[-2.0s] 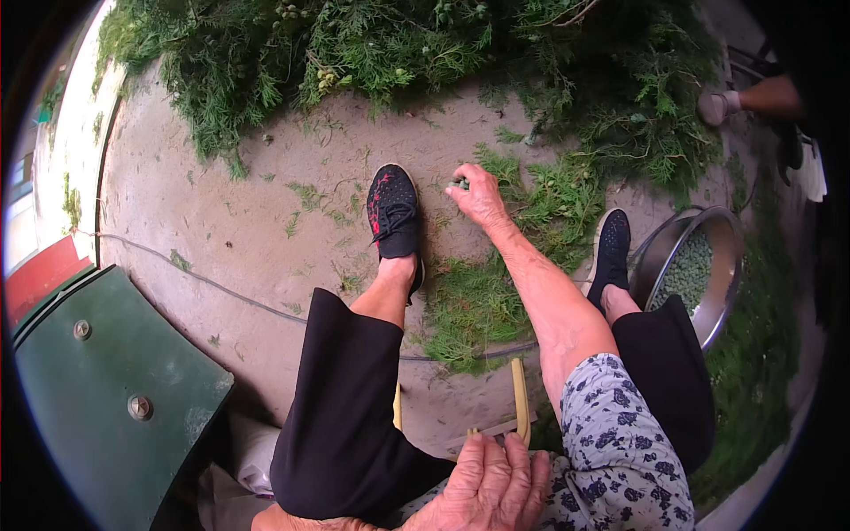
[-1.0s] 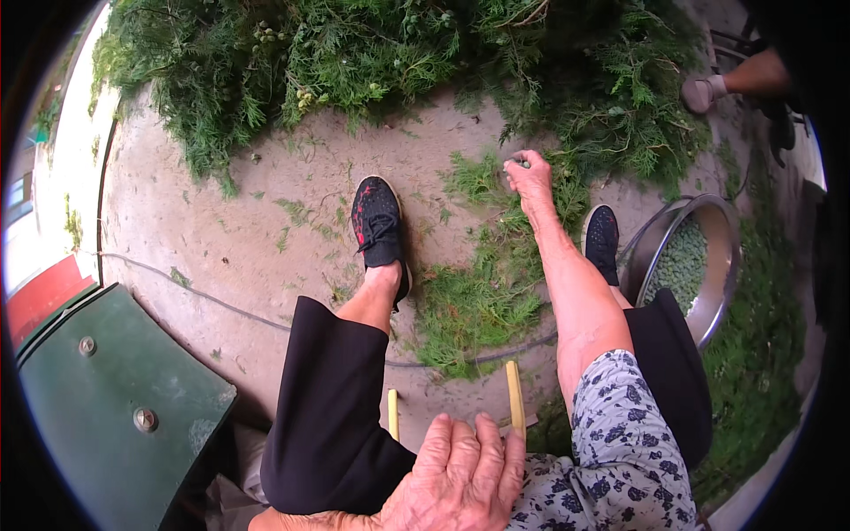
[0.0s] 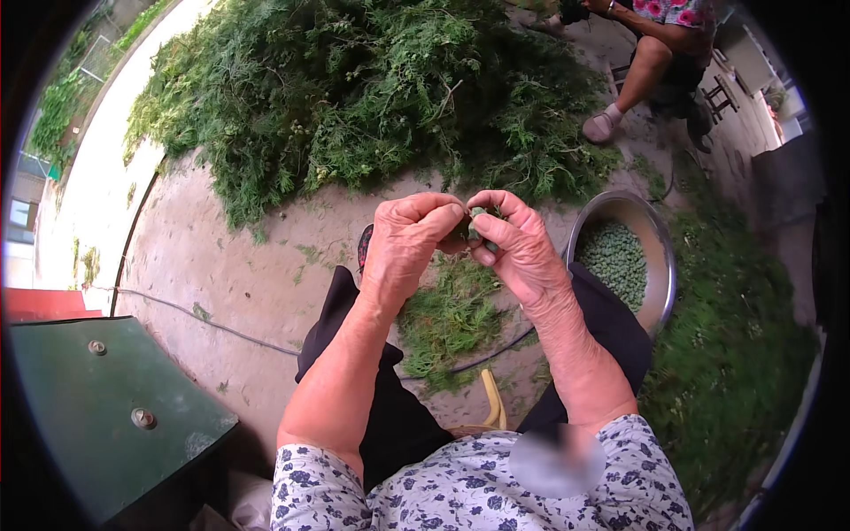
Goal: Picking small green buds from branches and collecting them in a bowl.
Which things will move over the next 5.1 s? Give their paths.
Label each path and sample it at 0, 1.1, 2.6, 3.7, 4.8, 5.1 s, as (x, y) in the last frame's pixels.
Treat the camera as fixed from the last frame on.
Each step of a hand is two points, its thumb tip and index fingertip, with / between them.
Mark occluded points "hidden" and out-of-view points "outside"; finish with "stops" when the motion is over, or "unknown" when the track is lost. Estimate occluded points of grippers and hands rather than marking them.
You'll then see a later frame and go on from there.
small cluster of green buds: (471, 223) (528, 204) hidden hidden hidden hidden
leafy cypress sprig with green buds: (484, 241) (484, 241) (484, 241) (484, 241) (478, 243) (500, 185)
left hand: (457, 207)/(464, 210) (490, 316)/(495, 293) (485, 282)/(485, 265) (439, 192)/(438, 189) (428, 174)/(427, 166) (426, 191)/(428, 204)
right hand: (482, 218)/(476, 204) (515, 206)/(508, 188) (645, 224)/(656, 221) (515, 290)/(517, 281) (494, 250)/(491, 242) (524, 205)/(521, 188)

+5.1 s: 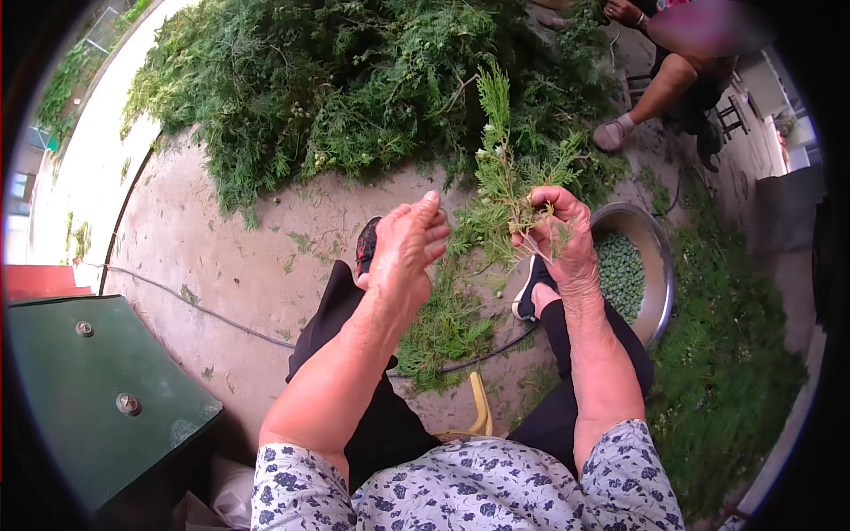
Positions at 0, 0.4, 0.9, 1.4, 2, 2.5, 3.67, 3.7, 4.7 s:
leafy cypress sprig with green buds: (511, 192) (511, 176) (503, 164) (538, 201) (539, 200) (524, 194) (545, 192) (545, 193) (556, 300)
left hand: (432, 193)/(433, 206) (482, 183)/(488, 191) (491, 196)/(481, 176) (528, 231)/(531, 212) (535, 223)/(530, 206) (520, 217)/(516, 204) (525, 209)/(515, 202) (526, 209)/(516, 202) (529, 311)/(521, 302)
right hand: (536, 218)/(534, 199) (517, 240)/(509, 229) (553, 215)/(542, 198) (553, 186)/(547, 177) (567, 185)/(559, 198) (597, 180)/(580, 182) (576, 198)/(567, 191) (575, 199)/(567, 191) (533, 304)/(535, 270)

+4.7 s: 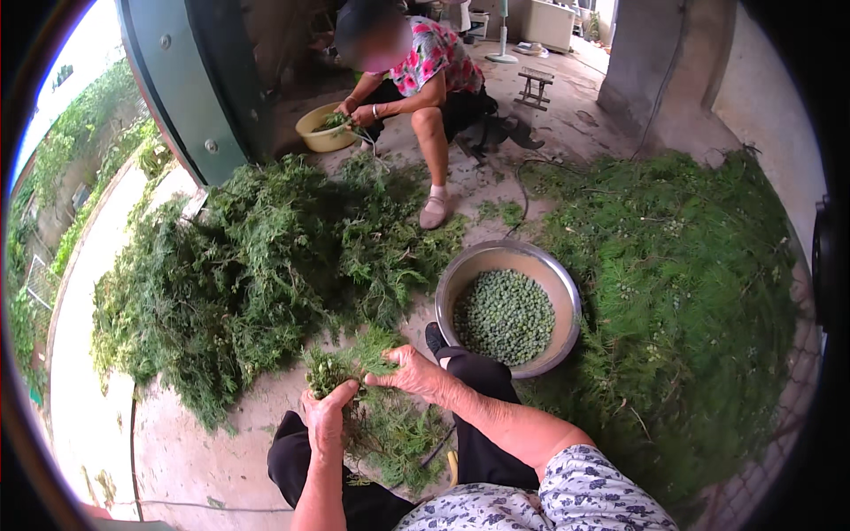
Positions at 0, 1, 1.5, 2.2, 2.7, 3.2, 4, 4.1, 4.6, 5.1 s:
leafy cypress sprig with green buds: (351, 368) (405, 394) (449, 386) (434, 395) (415, 397) (429, 409) (433, 406) (433, 405) (440, 401) (449, 401)
left hand: (351, 383)/(347, 381) (420, 414)/(408, 403) (469, 406)/(461, 394) (456, 421)/(446, 404) (429, 409)/(420, 403) (412, 409)/(400, 404) (423, 411)/(415, 418) (423, 413)/(416, 412) (420, 408)/(407, 392) unknown
right hand: (366, 378)/(370, 358) (449, 394)/(446, 396) (472, 401)/(471, 392) (456, 413)/(454, 406) (445, 425)/(440, 422) (436, 422)/(441, 429) (438, 419)/(444, 425) (439, 418)/(446, 425) (447, 408)/(459, 416) (451, 408)/(462, 415)

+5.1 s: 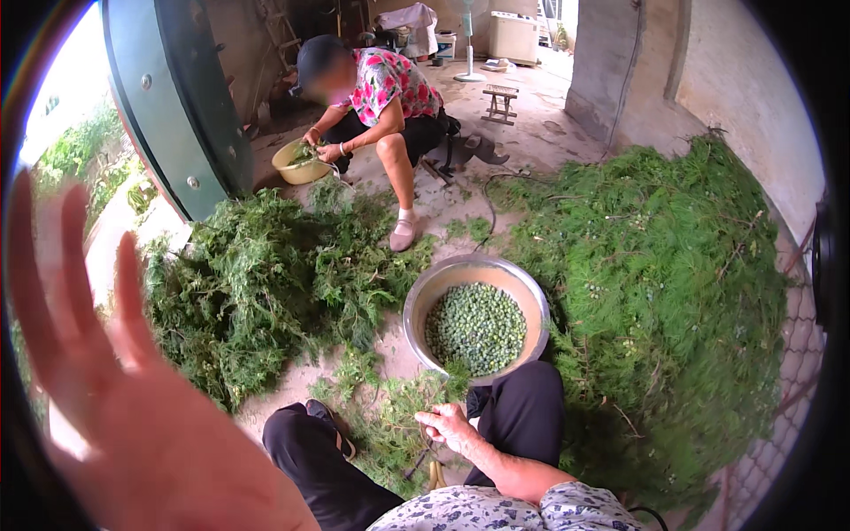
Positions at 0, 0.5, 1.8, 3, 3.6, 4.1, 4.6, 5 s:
right hand: (417, 415)/(429, 421) (414, 416)/(420, 424) (407, 422)/(417, 430) (412, 419)/(421, 427) (407, 415)/(416, 425) (406, 420)/(415, 427) (406, 425)/(416, 431) (401, 429)/(415, 433)

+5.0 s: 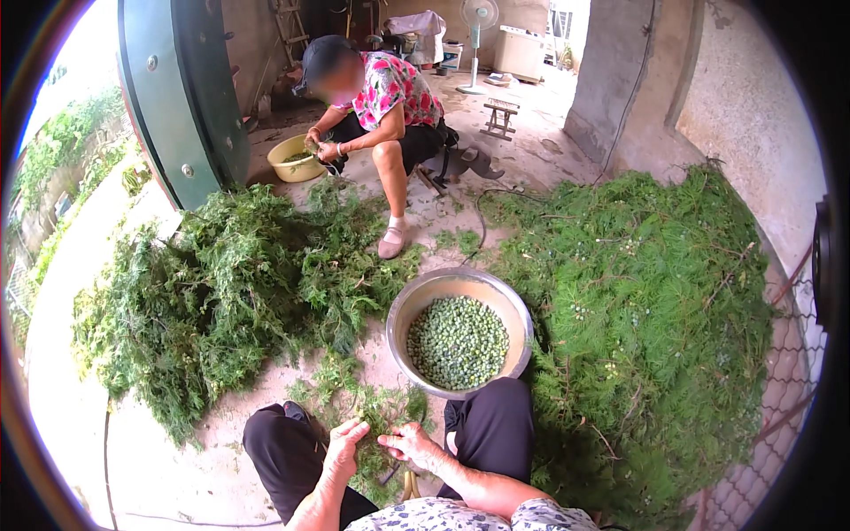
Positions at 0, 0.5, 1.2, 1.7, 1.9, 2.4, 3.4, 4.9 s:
left hand: (368, 425)/(367, 422) (374, 424)/(371, 424) (376, 431)/(371, 429) (387, 441)/(380, 436) (387, 442)/(382, 436) (383, 435)/(377, 433) (367, 429)/(369, 424) (374, 433)/(377, 433)
right hand: (378, 439)/(392, 444) (392, 423)/(405, 431) (385, 426)/(380, 416) (382, 439)/(381, 429) (382, 434)/(382, 432) (390, 421)/(389, 419) (499, 337)/(486, 340) (389, 413)/(384, 413)

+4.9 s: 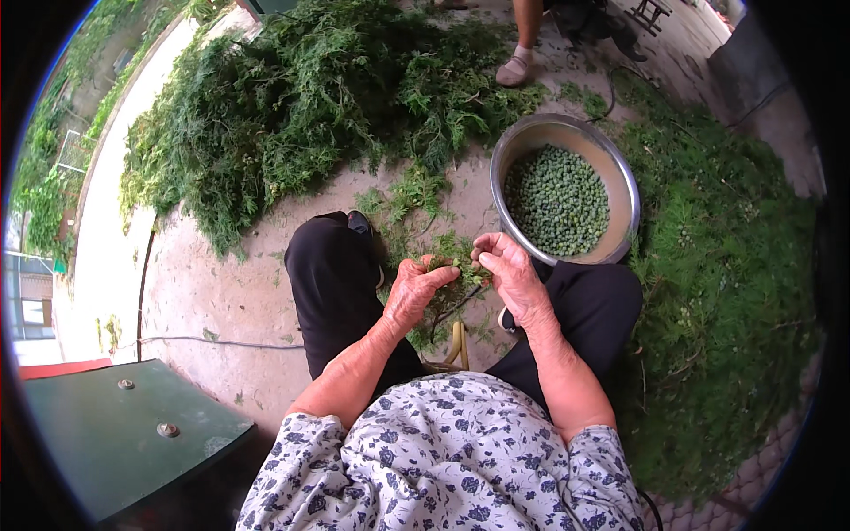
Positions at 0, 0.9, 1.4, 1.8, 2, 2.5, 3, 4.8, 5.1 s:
leafy cypress sprig with green buds: (452, 265) (449, 262) (443, 269) (439, 263) (432, 237) (432, 245) (468, 230) (452, 279) (454, 283)
left hand: (455, 270)/(458, 271) (446, 258)/(444, 255) (462, 281)/(458, 282) (434, 251)/(435, 248) (419, 231)/(425, 228) (411, 225)/(423, 226) (430, 248)/(436, 238) (453, 269)/(457, 270) (453, 278)/(454, 279)
right hand: (484, 250)/(477, 248) (473, 255)/(473, 249) (466, 268)/(465, 264) (567, 216)/(580, 193) (547, 223)/(553, 210) (452, 280)/(459, 276) (486, 249)/(482, 241) (488, 248)/(481, 245) (468, 267)/(462, 265)

